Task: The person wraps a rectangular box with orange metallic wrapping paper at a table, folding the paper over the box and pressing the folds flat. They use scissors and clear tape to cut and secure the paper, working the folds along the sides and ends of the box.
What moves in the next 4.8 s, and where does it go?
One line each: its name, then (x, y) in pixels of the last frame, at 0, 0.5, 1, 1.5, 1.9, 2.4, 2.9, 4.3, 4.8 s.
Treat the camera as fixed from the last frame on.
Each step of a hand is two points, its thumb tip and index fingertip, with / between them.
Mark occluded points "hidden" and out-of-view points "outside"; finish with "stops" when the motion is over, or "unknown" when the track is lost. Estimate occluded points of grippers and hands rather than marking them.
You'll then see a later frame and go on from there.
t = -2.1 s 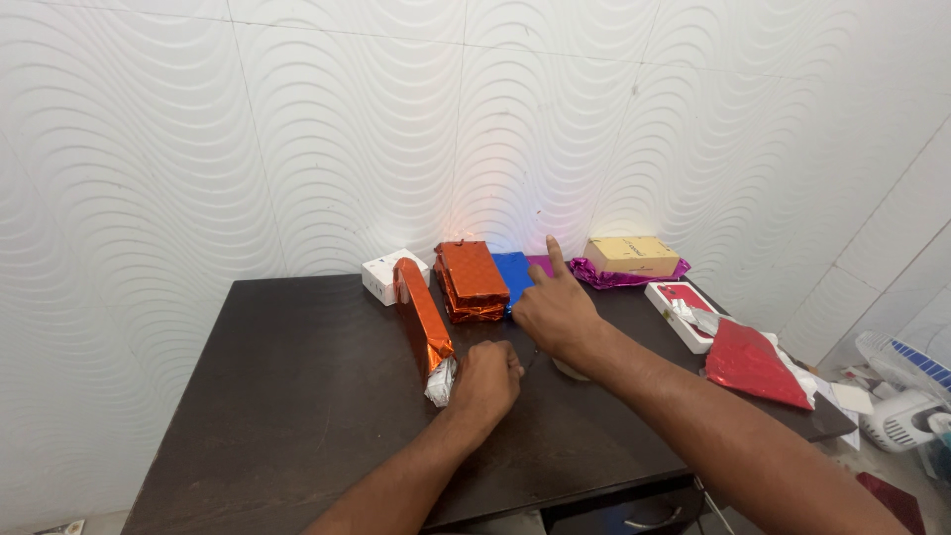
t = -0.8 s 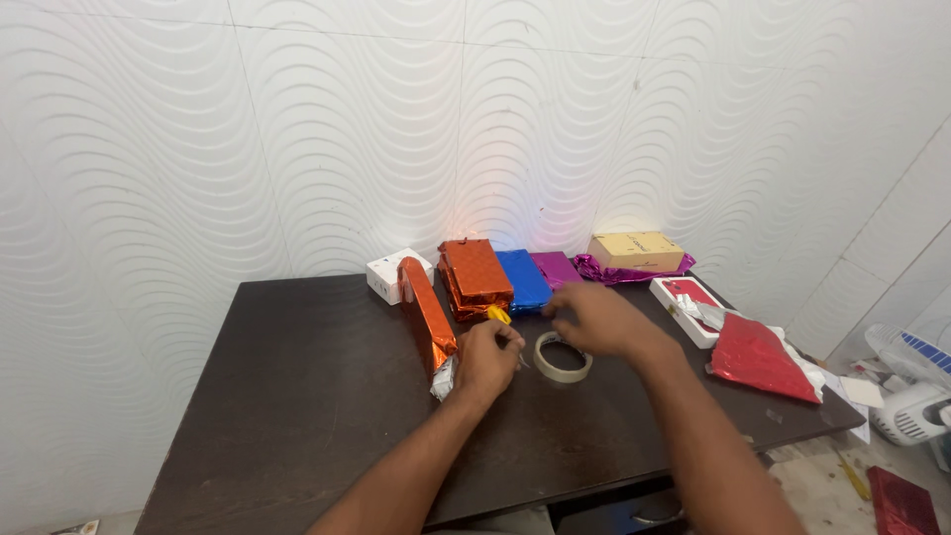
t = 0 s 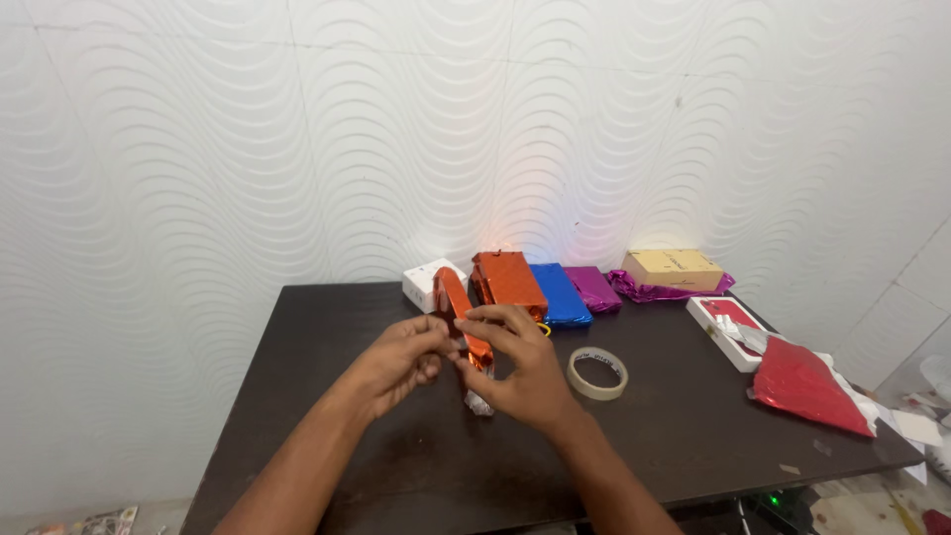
left hand: (452, 337)/(448, 333) (458, 339)/(454, 342) (456, 328)/(441, 332) (475, 354)/(480, 330) (477, 351)/(478, 332) (477, 349)/(477, 334) (475, 351)/(473, 339) (473, 349)/(475, 340) (474, 341)/(471, 335)
right hand: (464, 362)/(462, 319) (462, 375)/(466, 351) (517, 350)/(520, 347) (504, 373)/(524, 326) (500, 370)/(519, 327) (500, 340)/(518, 300) (489, 349)/(511, 306) (495, 335)/(520, 302) (490, 340)/(516, 307)

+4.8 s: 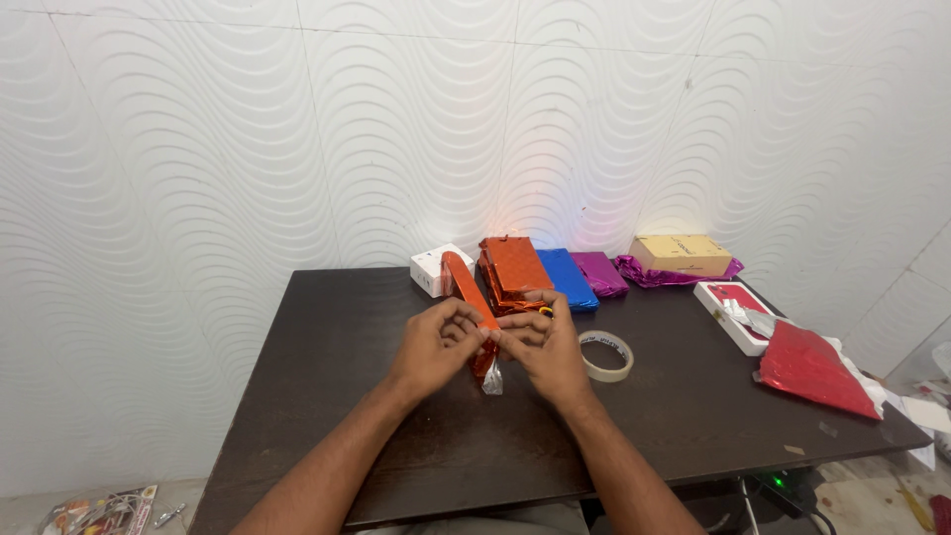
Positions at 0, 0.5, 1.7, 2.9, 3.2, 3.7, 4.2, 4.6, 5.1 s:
box wrapped in orange metallic paper: (473, 308) (474, 306) (469, 300) (461, 295) (457, 294) (477, 304) (470, 302) (480, 304) (482, 303)
left hand: (483, 331)/(480, 325) (488, 334)/(488, 320) (490, 340)/(488, 308) (480, 338)/(476, 305) (482, 325)/(471, 297) (460, 312)/(466, 290) (466, 310)/(466, 302) (465, 307)/(459, 307) (472, 315)/(466, 313)
right hand: (499, 330)/(525, 298) (514, 333)/(538, 303) (497, 343)/(530, 316) (496, 338)/(524, 317) (485, 332)/(517, 309) (471, 324)/(504, 280) (480, 326)/(499, 281) (507, 318)/(531, 294) (498, 322)/(489, 327)

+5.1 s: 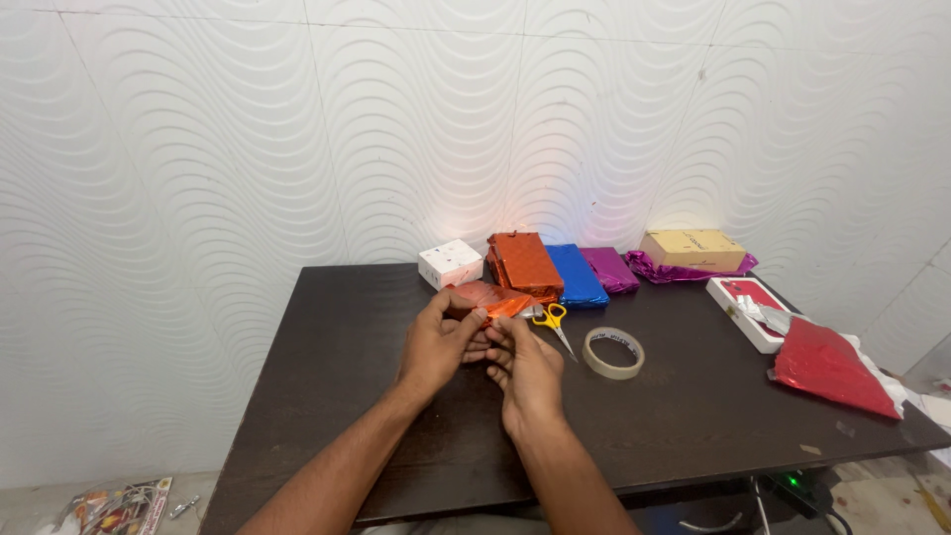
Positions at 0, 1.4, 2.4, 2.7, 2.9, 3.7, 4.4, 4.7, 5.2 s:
box wrapped in orange metallic paper: (490, 302) (494, 304) (490, 303) (485, 309) (483, 318) (477, 334) stops
yellow-handled scissors: (554, 324) (554, 324) (554, 324) (554, 324) (554, 324) (552, 324) (557, 309) (568, 304) (582, 301)
left hand: (480, 313)/(474, 311) (478, 312)/(473, 313) (475, 309)/(468, 307) (482, 321)/(466, 307) (491, 350)/(466, 318) (471, 335)/(445, 298) (521, 339)/(495, 287) (577, 361)/(533, 297) (580, 349)/(576, 347)
right hand: (506, 320)/(497, 326) (495, 333)/(537, 346) (518, 338)/(543, 283) (521, 343)/(523, 309) (541, 367)/(528, 332) (561, 315)/(568, 309) (549, 293)/(545, 298) (564, 288)/(555, 291) (570, 277)/(561, 282)

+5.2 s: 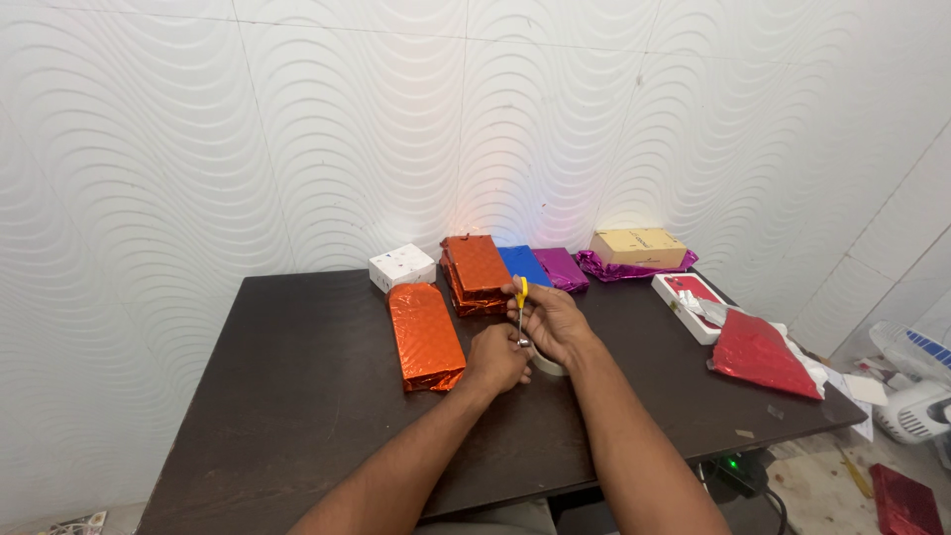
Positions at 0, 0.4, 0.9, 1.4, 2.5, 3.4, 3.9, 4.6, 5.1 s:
yellow-handled scissors: (522, 302) (526, 290) (574, 345) (620, 349) (557, 310) (555, 316) (556, 315) (521, 329) (521, 329)
roll of clear tape: (548, 361) (551, 359) (558, 348) (595, 350) stops
left hand: (532, 348)/(528, 347) (526, 344)/(523, 347) (530, 344)/(527, 347) (522, 341)/(528, 345) (521, 342)/(522, 344) (509, 340)/(507, 333) (552, 348)/(552, 343) (520, 321)/(524, 318) (434, 330)/(433, 325)
right hand: (520, 278)/(511, 283) (540, 267)/(514, 276) (566, 366)/(576, 339) (620, 371)/(614, 349) (549, 321)/(537, 293) (553, 307)/(536, 304) (552, 312)/(534, 308) (577, 298)/(569, 285) (450, 348)/(444, 319)

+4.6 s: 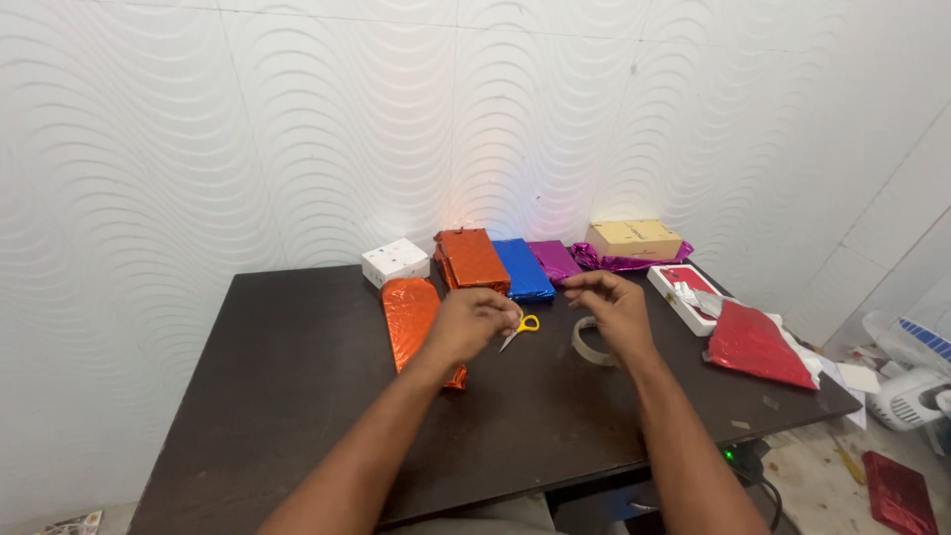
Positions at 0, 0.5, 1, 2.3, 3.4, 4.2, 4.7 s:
left hand: (516, 315)/(519, 312) (428, 324)/(427, 320) (401, 325)/(380, 318) (407, 317)/(423, 328) (418, 345)/(427, 326) stops
right hand: (574, 292)/(565, 278) (445, 343)/(438, 313) (484, 333)/(484, 331) (433, 342)/(453, 276) (424, 345)/(459, 286) (440, 353)/(462, 289) (420, 357)/(459, 302)

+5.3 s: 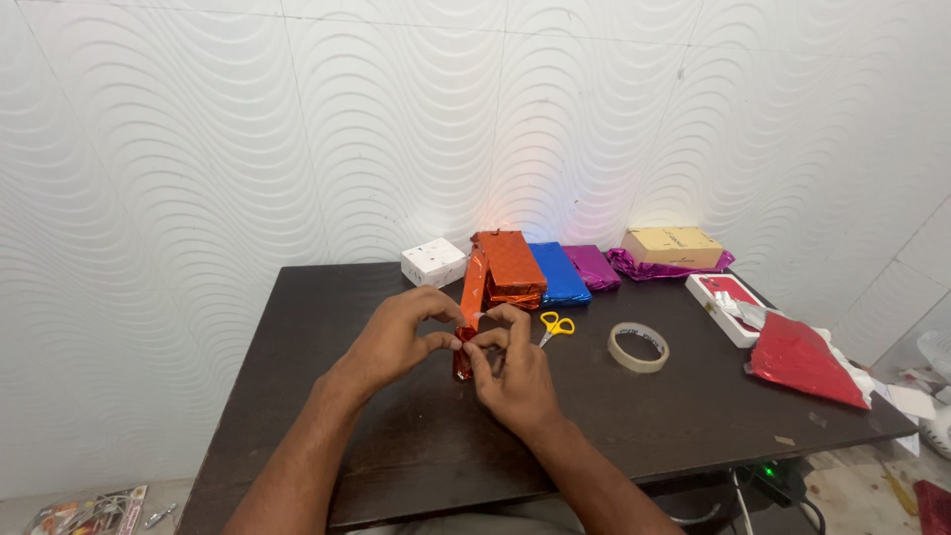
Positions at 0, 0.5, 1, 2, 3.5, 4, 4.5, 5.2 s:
left hand: (461, 344)/(463, 321) (461, 339)/(465, 330) (462, 334)/(463, 328) (458, 342)/(461, 334) (463, 343)/(462, 341) (464, 341)/(472, 336) (469, 345)/(487, 320) (474, 330)/(475, 319)
right hand: (469, 347)/(494, 312) (470, 348)/(495, 310) (465, 353)/(499, 309) (498, 357)/(522, 320) (468, 354)/(515, 323) (471, 346)/(513, 320) stops

